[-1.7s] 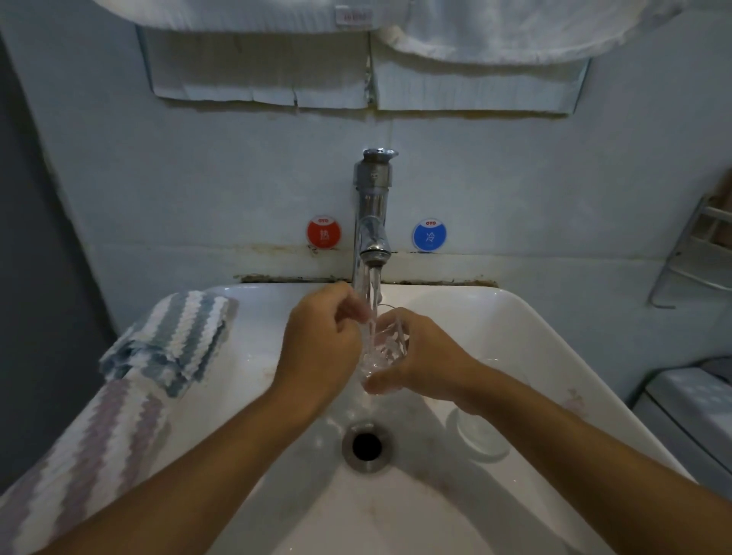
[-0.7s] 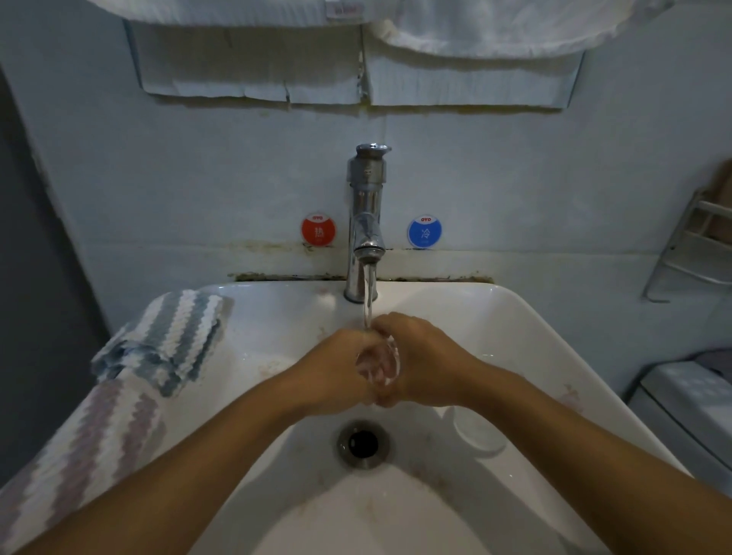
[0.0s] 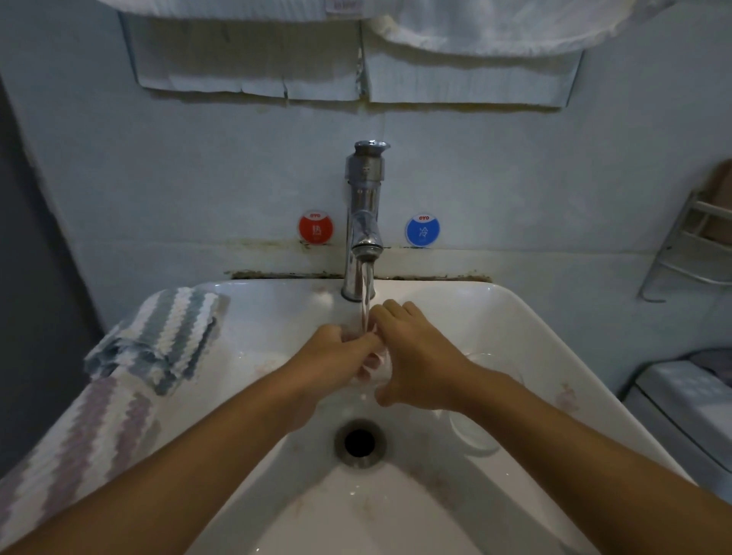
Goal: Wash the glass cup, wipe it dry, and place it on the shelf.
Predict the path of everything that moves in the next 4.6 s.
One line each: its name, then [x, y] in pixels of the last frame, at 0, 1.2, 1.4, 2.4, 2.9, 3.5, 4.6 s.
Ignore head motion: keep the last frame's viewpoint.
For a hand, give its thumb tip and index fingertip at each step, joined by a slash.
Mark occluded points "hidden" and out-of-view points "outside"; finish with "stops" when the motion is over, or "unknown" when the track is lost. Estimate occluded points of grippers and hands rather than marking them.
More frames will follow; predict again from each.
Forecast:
clear glass cup: [373, 357] [374, 346] [378, 346] [369, 356] [371, 343] [368, 338] [380, 354]
left hand: [385, 334]/[384, 346] [387, 361]/[405, 359] [392, 364]/[406, 355] [381, 324]/[389, 341] [395, 348]/[407, 340] [392, 359]/[403, 337] [393, 323]/[409, 342]
right hand: [364, 394]/[357, 332] [363, 395]/[358, 341] [376, 397]/[368, 353] [356, 385]/[354, 325] [373, 382]/[362, 327] [367, 381]/[357, 325] [370, 394]/[358, 327]

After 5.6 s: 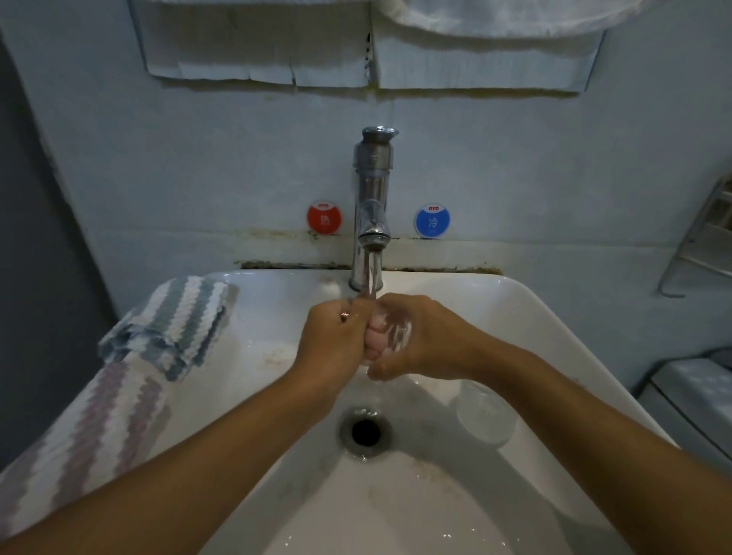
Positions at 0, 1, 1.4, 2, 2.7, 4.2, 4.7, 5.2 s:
clear glass cup: [384, 334] [368, 346] [368, 334] [370, 345] [388, 332] [384, 328] [381, 335] [373, 325]
left hand: [366, 293]/[381, 322] [347, 309]/[375, 324] [331, 305]/[359, 318] [328, 286]/[362, 322] [406, 320]/[403, 352] [388, 315]/[375, 338] [340, 191]/[351, 154] [352, 196]/[370, 134]
right hand: [364, 371]/[361, 316] [397, 281]/[371, 328] [397, 304]/[385, 324] [353, 308]/[356, 340] [380, 383]/[369, 333] [360, 362]/[363, 330] [349, 366]/[356, 326] [358, 375]/[367, 315]

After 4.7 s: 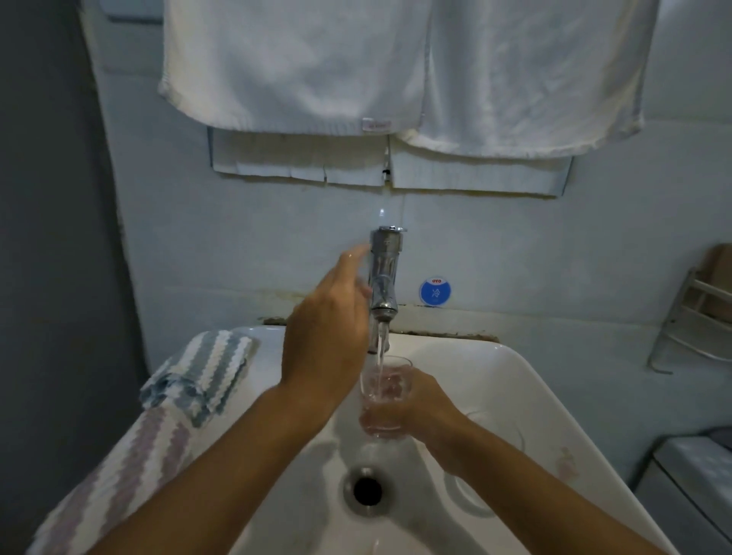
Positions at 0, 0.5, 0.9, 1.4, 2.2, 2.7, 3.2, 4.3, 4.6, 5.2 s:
clear glass cup: [387, 396] [379, 385] [369, 405] [355, 416] [350, 394] [369, 384] [365, 398] [360, 394] [365, 392] [369, 396]
purple and white striped cloth: [126, 471] [126, 471] [126, 471] [152, 473] [211, 408] [334, 401] [335, 413] [332, 412] [343, 419] [345, 423]
left hand: [359, 277]/[369, 247] [368, 280]/[385, 234] [311, 368]/[315, 368] [131, 414]/[109, 418] [209, 346]/[203, 355] [307, 352]/[353, 373] [319, 360]/[358, 377] [319, 365]/[353, 375] [328, 370]/[358, 376] [328, 373]/[368, 386]
right hand: [357, 424]/[364, 386] [364, 433]/[375, 376] [375, 433]/[359, 376] [391, 441]/[351, 391] [346, 440]/[345, 377] [330, 393]/[360, 356] [347, 397]/[361, 365] [346, 401]/[358, 370] [333, 409]/[363, 368] [340, 407]/[357, 372]

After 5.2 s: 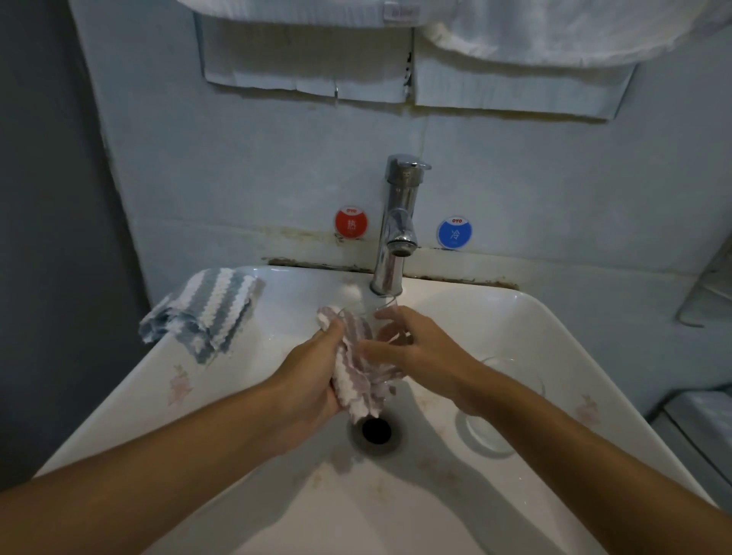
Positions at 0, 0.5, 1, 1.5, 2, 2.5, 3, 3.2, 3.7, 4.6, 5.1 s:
clear glass cup: [381, 338] [377, 339] [382, 317] [385, 317] [387, 317] [378, 337] [379, 351] [366, 359] [362, 334] [358, 339] [358, 343]
purple and white striped cloth: [356, 364] [355, 367] [351, 365] [358, 376] [316, 341] [349, 318] [362, 353] [352, 361] [343, 341] [337, 345] [337, 346]
left hand: [338, 312]/[380, 328] [336, 314]/[379, 329] [330, 323]/[368, 338] [340, 331]/[379, 349] [316, 314]/[329, 322] [359, 295]/[368, 305] [362, 311]/[375, 372] [364, 311]/[389, 354] [333, 307]/[361, 329] [333, 289]/[356, 329] [333, 293]/[362, 335]
right hand: [350, 347]/[368, 314] [352, 351]/[363, 316] [354, 347]/[378, 290] [352, 336]/[382, 283] [365, 343]/[386, 287] [365, 372]/[369, 298] [366, 388]/[360, 314] [355, 397]/[351, 334] [366, 322]/[364, 324] [364, 331]/[360, 318] [360, 329]/[356, 322]

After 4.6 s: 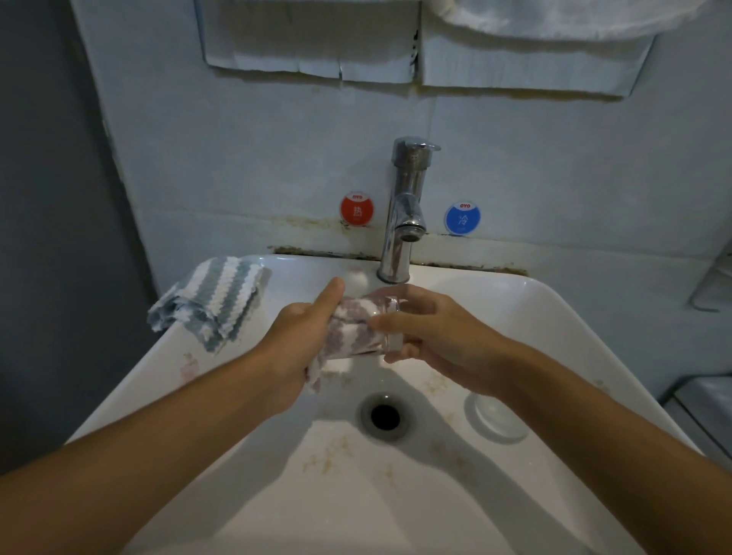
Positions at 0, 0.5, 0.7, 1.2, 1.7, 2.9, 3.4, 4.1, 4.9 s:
clear glass cup: [366, 326] [366, 329] [373, 331] [370, 334] [372, 335] [401, 332] [386, 327] [345, 312] outside
purple and white striped cloth: [345, 332] [345, 332] [353, 334] [352, 335] [353, 336] [183, 331] [169, 375] stops
left hand: [340, 275]/[363, 316] [340, 279]/[370, 322] [342, 277]/[369, 321] [343, 287]/[369, 317] [338, 284]/[357, 322] [214, 292]/[203, 299] [154, 327]/[86, 342] [312, 308]/[315, 334] [657, 305]/[652, 320]
right hand: [373, 318]/[368, 304] [369, 315]/[364, 309] [386, 283]/[362, 336] [386, 287]/[363, 336] [378, 293]/[361, 342] [380, 312]/[399, 315] [382, 301]/[386, 327] [346, 308]/[332, 319] outside

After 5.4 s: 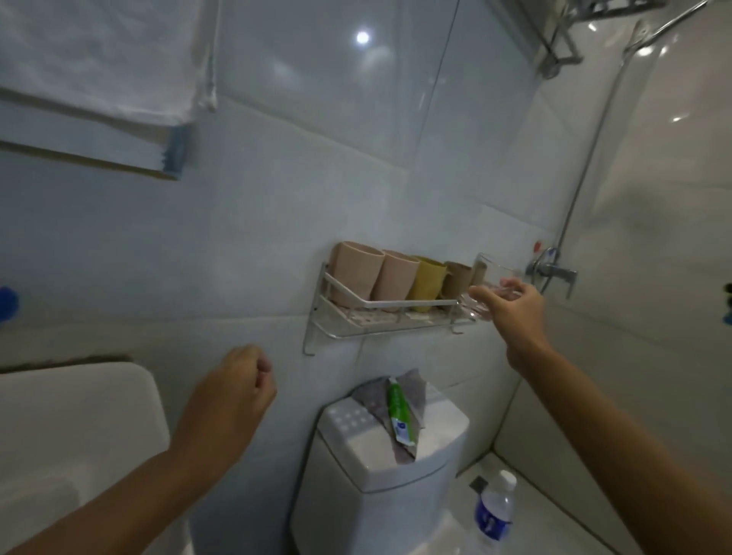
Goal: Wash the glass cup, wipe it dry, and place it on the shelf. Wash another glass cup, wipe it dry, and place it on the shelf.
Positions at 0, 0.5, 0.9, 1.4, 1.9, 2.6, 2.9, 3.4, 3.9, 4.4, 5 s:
clear glass cup: [489, 288] [503, 270] [494, 273] [489, 283] [483, 292] [483, 292] hidden hidden hidden hidden hidden
clear glass cup: outside outside outside outside outside outside outside [14, 554] outside outside outside
left hand: [264, 382]/[265, 378] [368, 306]/[369, 301] [369, 296]/[367, 304] [368, 302]/[366, 304] [369, 303]/[367, 304] [297, 341]/[297, 344] [113, 418]/[121, 419] outside outside outside outside
right hand: [469, 288]/[496, 280] [489, 264]/[514, 267] [478, 270]/[501, 271] [470, 285]/[482, 291] [474, 294]/[498, 289] [367, 316]/[371, 311] [175, 442]/[175, 436] outside outside outside outside

